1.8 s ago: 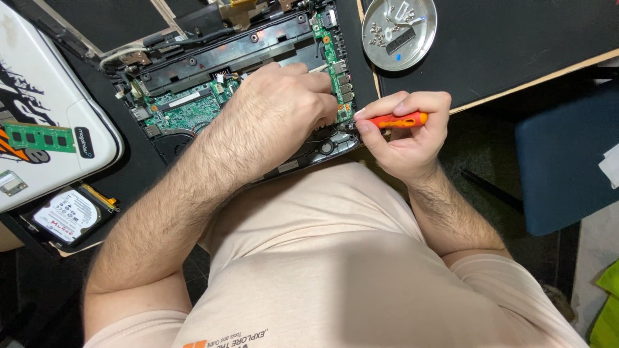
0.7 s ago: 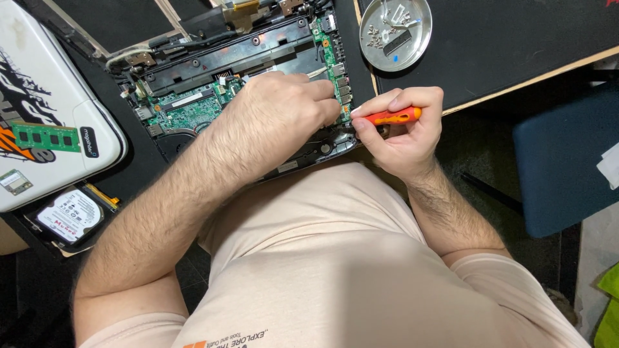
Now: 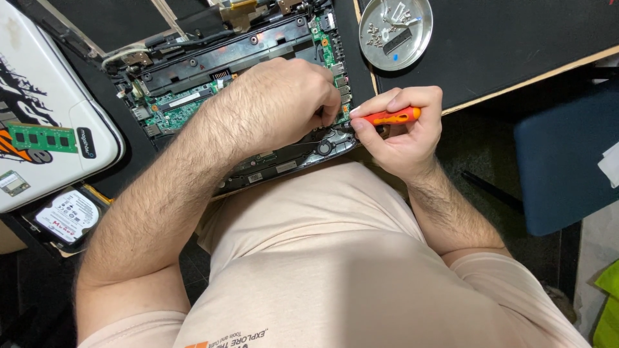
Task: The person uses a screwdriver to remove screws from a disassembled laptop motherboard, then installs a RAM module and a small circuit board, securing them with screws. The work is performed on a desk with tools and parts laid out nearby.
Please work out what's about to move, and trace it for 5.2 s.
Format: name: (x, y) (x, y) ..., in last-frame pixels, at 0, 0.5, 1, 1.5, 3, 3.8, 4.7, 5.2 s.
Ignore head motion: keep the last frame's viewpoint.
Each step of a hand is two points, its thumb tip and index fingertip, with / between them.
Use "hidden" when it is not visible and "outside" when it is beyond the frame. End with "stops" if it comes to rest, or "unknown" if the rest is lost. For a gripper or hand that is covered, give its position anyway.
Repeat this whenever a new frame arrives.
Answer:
orange and red screwdriver: (379, 118) (379, 119) (380, 121) (375, 119) (380, 121) (380, 121) (382, 134) (383, 136)
left hand: (318, 115)/(322, 125) (310, 112)/(325, 123) (309, 125)/(319, 125) (316, 124)/(310, 128) (316, 124)/(322, 127) (312, 123)/(320, 131) (329, 149)/(332, 132) (333, 149)/(330, 135)
right hand: (354, 117)/(394, 108) (353, 118)/(393, 108) (350, 125)/(396, 112) (349, 123)/(392, 110) (354, 117)/(395, 112) (353, 119)/(394, 112) (365, 128)/(402, 126) (363, 131)/(402, 126)

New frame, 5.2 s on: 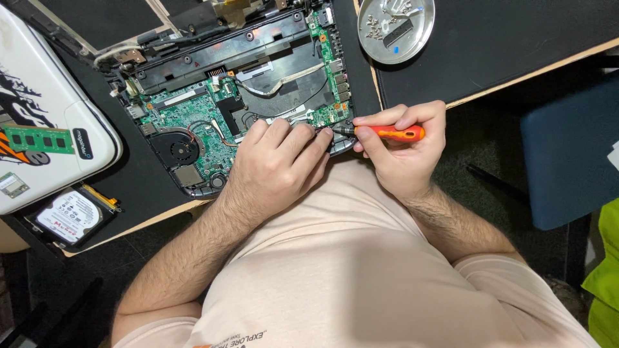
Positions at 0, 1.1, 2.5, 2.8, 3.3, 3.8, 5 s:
orange and red screwdriver: (381, 132) (379, 142) (396, 135) (384, 137) stops
left hand: (330, 147)/(327, 132) (337, 158)/(325, 141) (319, 130)/(320, 124) (329, 125)/(324, 124) (325, 123)/(323, 126) (328, 116)/(325, 122) (333, 119)/(319, 124)
right hand: (360, 127)/(401, 123) (360, 141)/(399, 136) (375, 131)/(422, 129) (358, 136)/(404, 133) (352, 135)/(395, 134) (354, 135)/(396, 132) (359, 132)/(405, 132)

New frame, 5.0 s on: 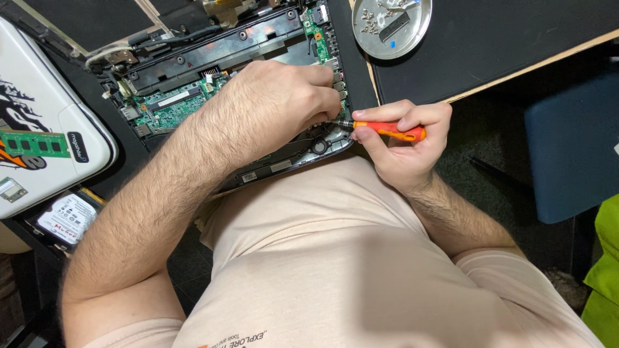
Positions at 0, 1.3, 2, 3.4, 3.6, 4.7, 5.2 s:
orange and red screwdriver: (381, 129) (378, 132) (383, 134) (377, 104) (377, 107) (383, 96) (381, 87)
left hand: (331, 112)/(317, 118) (326, 109)/(317, 116) (324, 105)/(322, 113) (228, 160)/(212, 185) (228, 169)/(207, 192) (218, 179)/(206, 195) (181, 173)/(177, 173)
right hand: (358, 125)/(405, 124) (354, 131)/(399, 130) (358, 130)/(407, 131) (370, 89)/(402, 83) (370, 91)/(400, 86) (386, 81)/(396, 74) (398, 76)/(416, 74)

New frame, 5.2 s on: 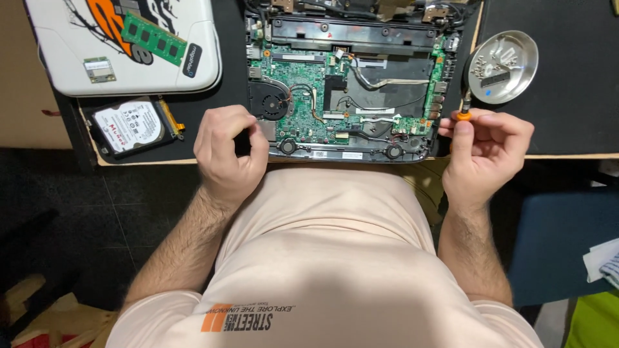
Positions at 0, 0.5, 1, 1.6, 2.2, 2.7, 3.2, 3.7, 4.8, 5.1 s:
orange and red screwdriver: (463, 118) (471, 119) (552, 80) (524, 103) stops
green RAM module: (154, 40) (154, 40) (154, 40) (160, 37) (274, 109) (286, 90) (292, 81) (293, 80) (288, 83) (280, 78)
left hand: (250, 122)/(251, 119) (247, 121)/(252, 127) (280, 145)/(263, 148) (194, 60)/(132, 20) (274, 109)/(256, 91) (282, 102)/(266, 82) (279, 98)/(276, 80) (280, 99)/(277, 83) (282, 92)/(283, 71) (278, 86)/(281, 57)
right hand: (468, 117)/(486, 121) (475, 114)/(499, 121) (562, 81)/(558, 81) (360, 169)/(367, 168) (316, 136)/(326, 121) (312, 98)/(303, 107) (324, 92)/(312, 100) (326, 89)/(316, 99) (322, 93)/(315, 94) (319, 91)/(312, 89)

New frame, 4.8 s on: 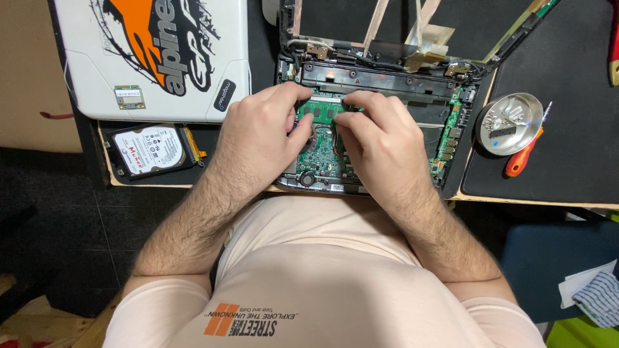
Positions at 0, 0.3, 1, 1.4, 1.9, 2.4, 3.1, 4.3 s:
small wireless card with white label: (129, 97) (129, 97) (131, 91) (159, 159) (338, 184) (361, 187) (360, 192) (365, 134)
left hand: (305, 114)/(308, 94) (305, 110)/(311, 84) (149, 89)/(135, 72) (206, 120)/(203, 108) (335, 179)/(332, 161) (293, 152)/(305, 189) (348, 194)/(333, 174) (344, 155)/(335, 144)
right hand: (346, 118)/(340, 119) (344, 117)/(339, 115) (333, 190)/(335, 173) (332, 192)/(336, 178) (339, 191)/(339, 189) (356, 185)/(361, 180) (354, 191)/(358, 186) (367, 137)/(375, 134)

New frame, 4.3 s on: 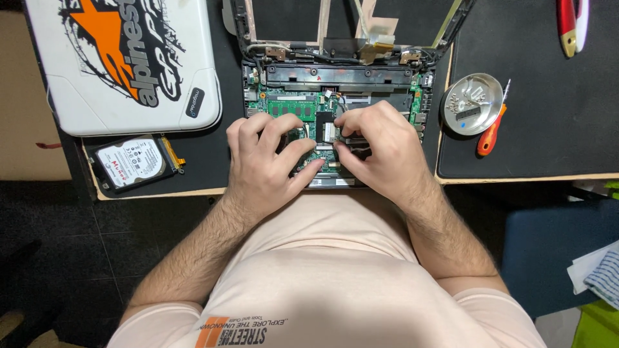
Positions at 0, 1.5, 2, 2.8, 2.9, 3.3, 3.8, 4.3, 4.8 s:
orange and red screwdriver: (493, 127) (493, 127) (493, 127) (493, 127) (493, 127) (493, 127) (493, 127) (528, 123) (551, 135)
left hand: (320, 156)/(309, 146) (328, 170)/(328, 139) (329, 171)/(327, 140) (328, 169)/(326, 138) (328, 169)/(326, 138) (329, 170)/(324, 135) (335, 171)/(330, 134) (331, 151)/(322, 154) (337, 174)/(300, 175)
right hand: (340, 137)/(344, 134) (347, 126)/(345, 124) (347, 118)/(337, 114) (349, 138)/(333, 108) (347, 137)/(335, 106) (347, 136)/(334, 110) (472, 128)/(476, 124) (524, 140)/(542, 129) (595, 146)/(559, 131)

